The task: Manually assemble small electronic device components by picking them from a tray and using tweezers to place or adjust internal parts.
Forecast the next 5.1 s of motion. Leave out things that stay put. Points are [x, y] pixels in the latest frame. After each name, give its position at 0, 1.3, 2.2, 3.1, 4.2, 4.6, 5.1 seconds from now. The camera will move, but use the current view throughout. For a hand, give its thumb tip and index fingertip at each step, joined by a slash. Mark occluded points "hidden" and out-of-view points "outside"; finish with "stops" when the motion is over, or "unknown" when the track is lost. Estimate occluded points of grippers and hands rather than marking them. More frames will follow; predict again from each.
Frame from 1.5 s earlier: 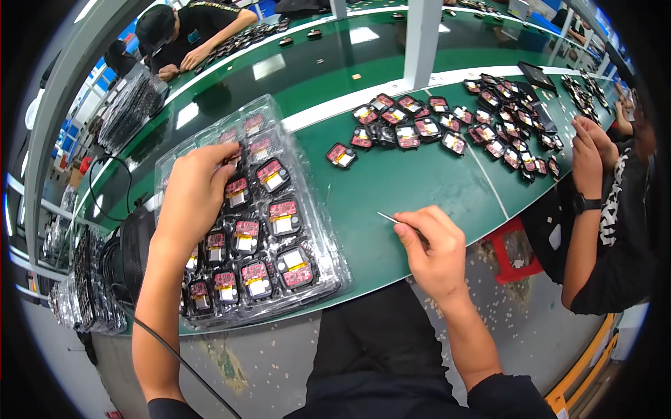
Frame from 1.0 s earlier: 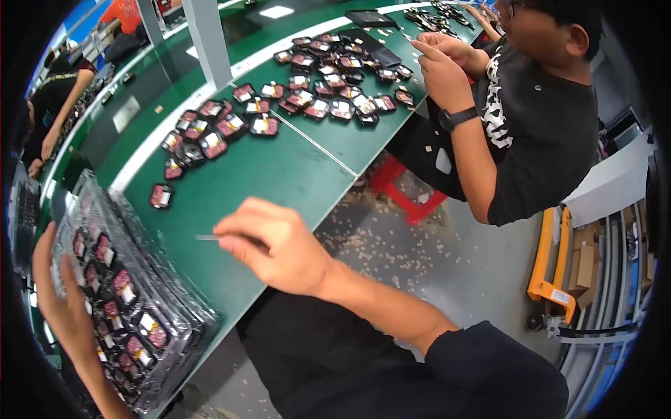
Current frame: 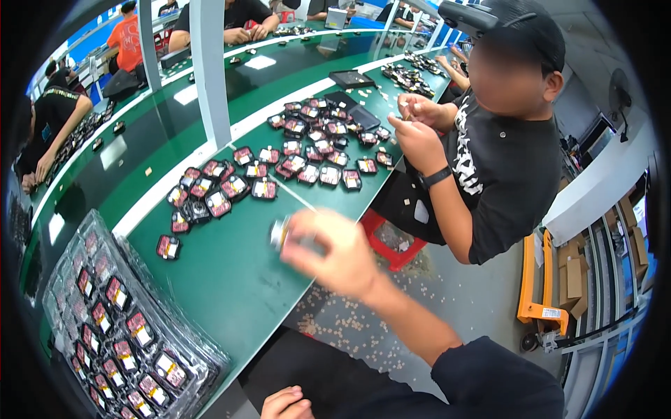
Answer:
metal tweezers: [285, 235] hidden [280, 373] [286, 368] [277, 371] [274, 372] [272, 366]
black watch case with red circuit board: [281, 235] [270, 397] [266, 390] [274, 383] [272, 382] [271, 372] [266, 371]
left hand: [306, 405]/[307, 400] [273, 415]/[249, 383] [280, 410]/[245, 374] [294, 399]/[255, 370] [266, 385]/[252, 361] [258, 381]/[250, 358] [253, 380]/[244, 353]
right hand: [289, 254]/[297, 237] [304, 398]/[286, 380] [294, 374]/[290, 362] [296, 367]/[292, 359] [304, 379]/[293, 371] [303, 376]/[292, 367] [299, 371]/[289, 362]

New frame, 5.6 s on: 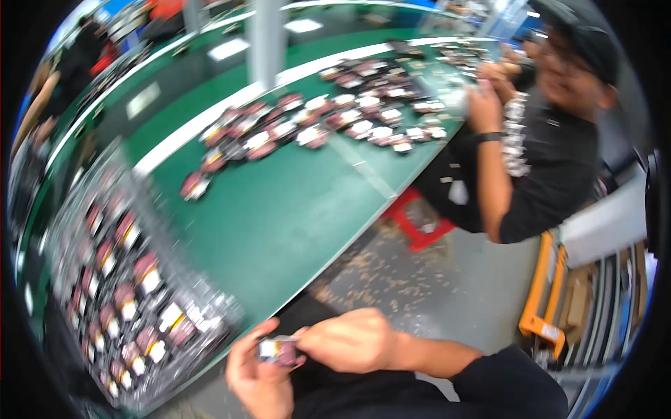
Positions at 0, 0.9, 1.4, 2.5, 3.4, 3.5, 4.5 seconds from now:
metal tweezers: [287, 336] [291, 345] [294, 344] [270, 221] [246, 241] [247, 241] [390, 165]
black watch case with red circuit board: [279, 351] [275, 357] [280, 357] [53, 316] [59, 289] [57, 287] hidden
black watch case with red circuit board: [402, 145] [402, 145] [402, 145] [402, 145] [402, 145] [402, 145] [392, 160]
left hand: [271, 366]/[261, 327] [277, 369]/[258, 338] [284, 370]/[265, 337] [63, 315]/[50, 311] [64, 287]/[58, 284] [64, 287]/[56, 281] [317, 418]/[310, 400]
right hand: [312, 343]/[304, 334] [300, 345]/[297, 338] [304, 345]/[301, 337] [276, 225]/[278, 223] [257, 244]/[257, 238] [257, 245]/[256, 237] [387, 166]/[397, 162]

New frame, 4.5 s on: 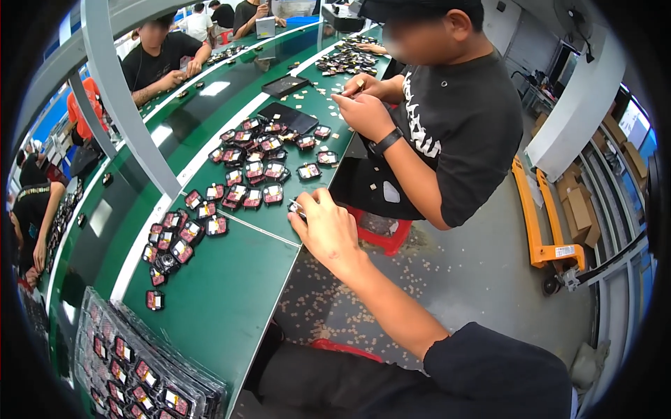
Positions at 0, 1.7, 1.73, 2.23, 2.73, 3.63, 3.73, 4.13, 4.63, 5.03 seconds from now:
metal tweezers: [299, 212] [277, 385] [277, 384] [281, 384] [280, 383] [280, 383] [282, 387] [280, 386] [262, 337] [215, 303]
black watch case with red circuit board: [298, 206] [258, 401] [257, 401] [260, 401] [258, 400] [259, 400] [260, 404] [262, 401] outside [97, 392]
left hand: outside outside/[243, 389] outside/[243, 389] outside/[249, 387] [260, 418]/[247, 386] [259, 418]/[247, 384] outside/[245, 386] [261, 417]/[249, 385] outside [106, 395]/[93, 390]
right hand: [296, 214]/[304, 206] [296, 382]/[273, 374] [296, 381]/[275, 374] [296, 380]/[282, 375] [294, 379]/[280, 376] [293, 376]/[282, 374] [294, 380]/[282, 378] [295, 379]/[282, 377] [261, 337]/[256, 331] [219, 307]/[220, 304]

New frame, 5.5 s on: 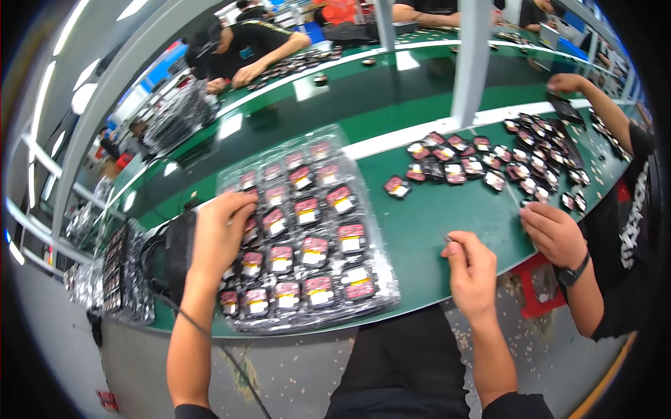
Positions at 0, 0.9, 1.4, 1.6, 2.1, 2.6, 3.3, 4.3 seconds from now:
metal tweezers: [449, 241] [496, 222] [432, 365] [434, 365] [430, 334] [421, 335] [417, 339] [460, 317]
black watch case with red circuit board: hidden [501, 224] [424, 325] [419, 325] [409, 331] [410, 335] [406, 340] [370, 360]
left hand: [249, 207]/[251, 199] [427, 402]/[434, 370] [410, 334]/[410, 317] [409, 336]/[405, 316] [399, 356]/[400, 314] [406, 359]/[403, 318] [405, 364]/[401, 320] [379, 412]/[368, 351]
right hand: [452, 242]/[449, 238] [495, 234]/[506, 225] [427, 337]/[437, 327] [420, 341]/[432, 329] [424, 345]/[439, 322] [433, 337]/[435, 328] [432, 338]/[433, 332] [449, 316]/[454, 308]

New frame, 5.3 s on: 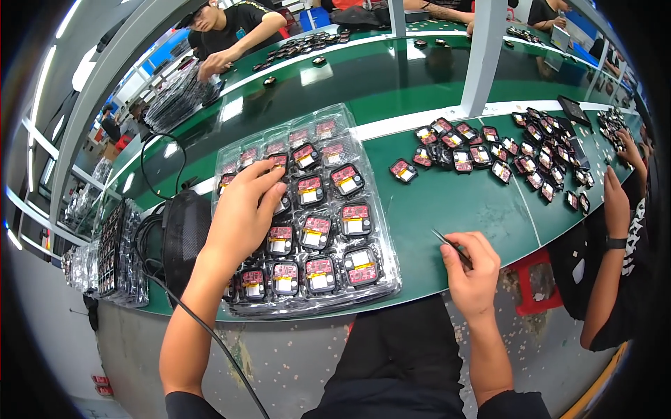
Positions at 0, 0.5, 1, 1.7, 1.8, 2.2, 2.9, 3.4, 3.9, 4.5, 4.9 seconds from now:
metal tweezers: [451, 246] [419, 216] [428, 236] [424, 339] [423, 339] [409, 337] [412, 335] stops
black watch case with red circuit board: [403, 171] [403, 171] [432, 223] [407, 334] [409, 334] [390, 335] [398, 336] stops
left hand: [277, 186]/[277, 171] [271, 197]/[257, 154] [358, 377]/[365, 371] [404, 346]/[418, 341] [402, 352]/[412, 339] [387, 367]/[389, 320] [398, 363]/[390, 322] [400, 357]/[389, 319] [395, 353]/[389, 317] stops
right hand: [447, 245]/[450, 238] [412, 218]/[425, 181] [431, 244]/[437, 228] [413, 349]/[407, 342] [414, 350]/[408, 343] [417, 342]/[419, 323] [416, 340]/[419, 328] [417, 336]/[420, 328] stops

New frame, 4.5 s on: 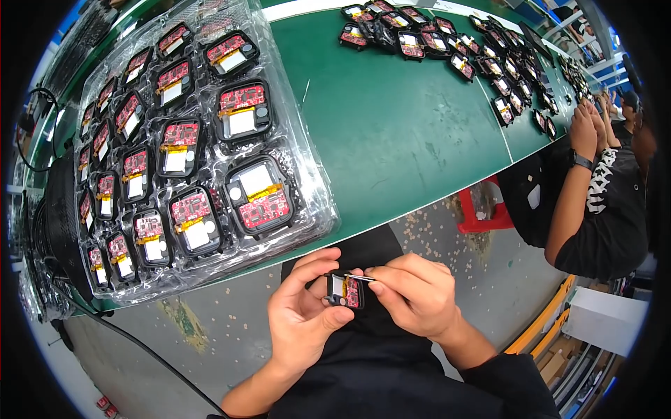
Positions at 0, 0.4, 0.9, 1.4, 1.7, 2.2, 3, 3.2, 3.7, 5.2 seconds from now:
metal tweezers: [362, 278] [358, 276] [357, 277] [357, 282] [438, 218] [422, 129] [444, 109] [497, 119] [440, 291] [383, 274]
black watch case with red circuit board: [345, 290] [342, 288] [345, 289] [347, 292] [325, 372] [195, 9] [226, 15] stops
black watch case with red circuit board: [503, 111] [503, 111] [503, 111] [503, 111] [503, 111] [503, 111] [503, 111] [503, 111] [398, 271] [370, 285]
left hand: [354, 316]/[334, 260] [351, 312]/[328, 259] [351, 310]/[326, 259] [356, 315]/[327, 268] [346, 418]/[288, 359] [225, 22]/[199, 4] [409, 329]/[424, 289] [409, 369]/[439, 353] [392, 315]/[366, 237] [379, 315]/[357, 257]
right hand: [373, 282]/[372, 273] [367, 279]/[367, 267] [369, 283]/[372, 268] [369, 285]/[373, 272] [431, 223]/[435, 205] [424, 136]/[425, 132] [445, 126]/[451, 110] [495, 115]/[509, 112] [395, 306]/[425, 264] [391, 279]/[402, 269]

